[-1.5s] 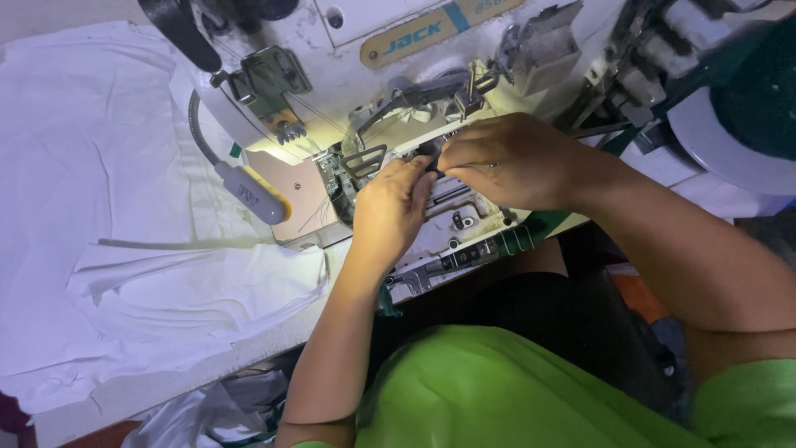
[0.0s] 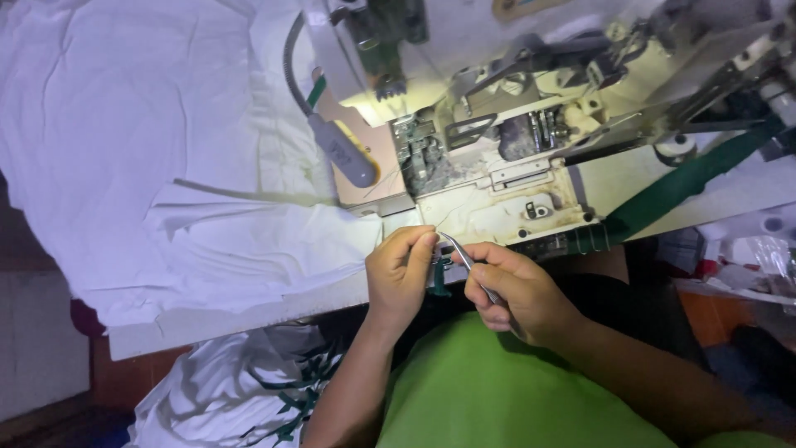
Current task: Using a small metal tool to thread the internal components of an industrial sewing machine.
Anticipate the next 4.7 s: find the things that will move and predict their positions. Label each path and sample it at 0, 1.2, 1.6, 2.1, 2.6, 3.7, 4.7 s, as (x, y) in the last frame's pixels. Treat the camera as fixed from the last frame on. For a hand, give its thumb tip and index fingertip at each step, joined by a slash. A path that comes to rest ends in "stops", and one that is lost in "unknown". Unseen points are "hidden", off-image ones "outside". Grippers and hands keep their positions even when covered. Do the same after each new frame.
metal tweezers: (480, 279) (550, 229) (572, 241) (549, 212) (531, 201) (538, 186) (534, 185)
grey and yellow gooseneck lamp: (345, 152) (345, 152) (345, 152) (345, 152) (345, 152) (345, 152) (415, 162)
thin white thread: (439, 229) (515, 149) hidden hidden hidden hidden hidden
left hand: (428, 233)/(437, 231) (457, 246)/(451, 225) (528, 202)/(525, 192) (527, 214)/(520, 190) (478, 246)/(472, 229) (295, 223)/(322, 202) (428, 157)/(416, 169)
right hand: (479, 271)/(455, 255) (544, 208)/(531, 199) (568, 214)/(551, 206) (549, 179)/(534, 175) (533, 169)/(519, 165) (537, 156)/(521, 153) (534, 150)/(522, 146)

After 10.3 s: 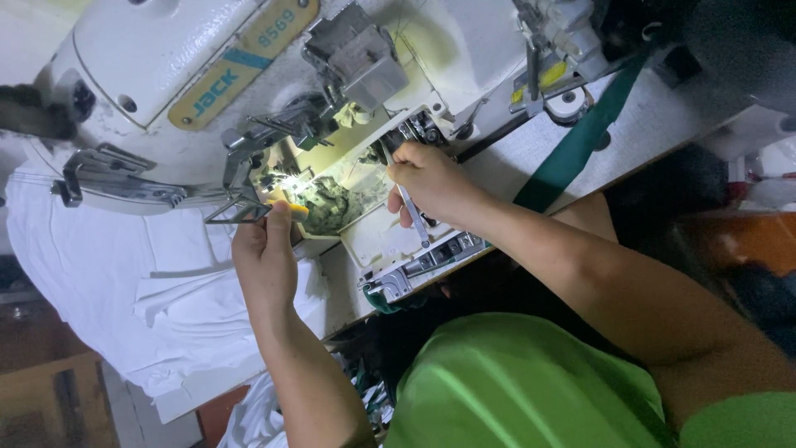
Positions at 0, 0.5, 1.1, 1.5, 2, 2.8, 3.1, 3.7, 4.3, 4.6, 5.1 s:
metal tweezers: (405, 197) (407, 199) (406, 198) (409, 199) (391, 183) (363, 159) (363, 174) stops
grey and yellow gooseneck lamp: (284, 207) (282, 209) (281, 208) (282, 206) (271, 216) (254, 229) (257, 228) stops
left hand: (278, 201)/(294, 218) (278, 202)/(297, 217) (275, 211)/(290, 224) (275, 210)/(286, 226) (265, 215)/(271, 242) (212, 240)/(249, 256) (224, 243)/(252, 254) (235, 239)/(254, 247) stops
right hand: (395, 170)/(387, 174) (395, 175)/(386, 180) (388, 176)/(382, 179) (386, 174)/(384, 175) (408, 178)/(404, 174) (390, 169)/(396, 173) (391, 191)/(398, 186) (388, 193)/(396, 185) (380, 193)/(393, 184) (378, 192)/(390, 182) (382, 187)/(390, 174)

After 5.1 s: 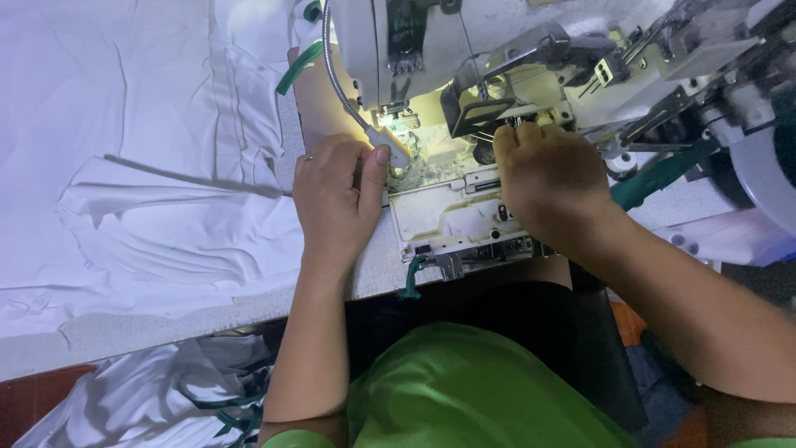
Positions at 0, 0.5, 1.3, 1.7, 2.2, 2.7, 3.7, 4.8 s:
metal tweezers: (491, 137) (486, 141) (480, 174) (477, 193) (489, 208) (549, 227) (660, 194) (684, 195)
thin white thread: hidden hidden hidden (439, 188) (459, 202) hidden hidden hidden
left hand: (386, 148)/(372, 168) (386, 149)/(372, 167) (383, 170)/(373, 171) (443, 200)/(435, 176) (449, 205)/(456, 196) (417, 233)/(421, 236) (370, 256)/(375, 255) (393, 255)/(398, 261)
right hand: (513, 162)/(514, 154) (511, 160)/(511, 157) (500, 174)/(501, 167) (496, 213)/(497, 204) (508, 222)/(504, 214) (572, 244)/(571, 221) (660, 207)/(663, 193) (532, 245)/(527, 228)

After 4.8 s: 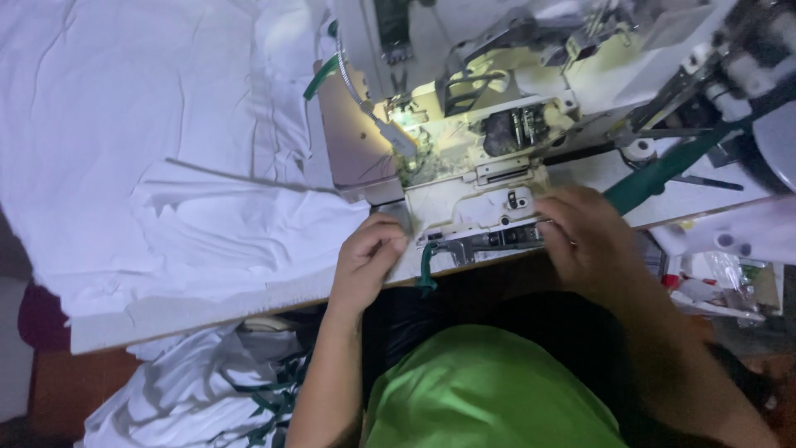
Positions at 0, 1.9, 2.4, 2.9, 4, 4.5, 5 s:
left hand: (405, 235)/(409, 241) (400, 248)/(405, 254) (393, 250)/(399, 253) (396, 245)/(400, 250) (473, 281)/(472, 287) (479, 323)/(473, 306) (476, 224)/(482, 217)

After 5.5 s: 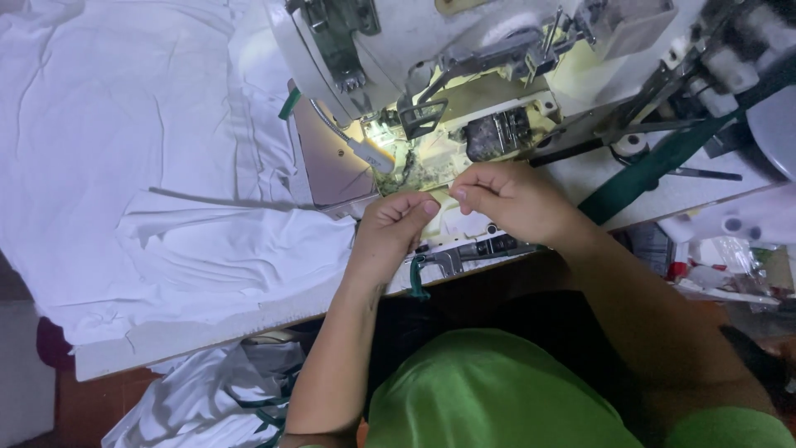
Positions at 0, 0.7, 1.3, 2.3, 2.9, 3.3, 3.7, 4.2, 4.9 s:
thin white thread: (445, 199) (445, 211) (441, 200) (446, 204) (435, 191) (427, 201) (424, 199) (431, 206) (433, 196)
left hand: (434, 201)/(437, 205) (429, 215)/(435, 221) (430, 209)/(441, 205) (430, 207)/(437, 206) (419, 199)/(427, 203) (424, 194)/(430, 196) (393, 189)/(420, 176) (430, 206)/(447, 198) (424, 200)/(428, 209)
right hand: (459, 189)/(456, 203) (466, 201)/(464, 209) (453, 184)/(454, 199) (475, 205)/(482, 213) (462, 189)/(451, 196) (435, 211)/(433, 219) (437, 206)/(439, 215) (442, 208)/(433, 208) (499, 378)/(490, 392)

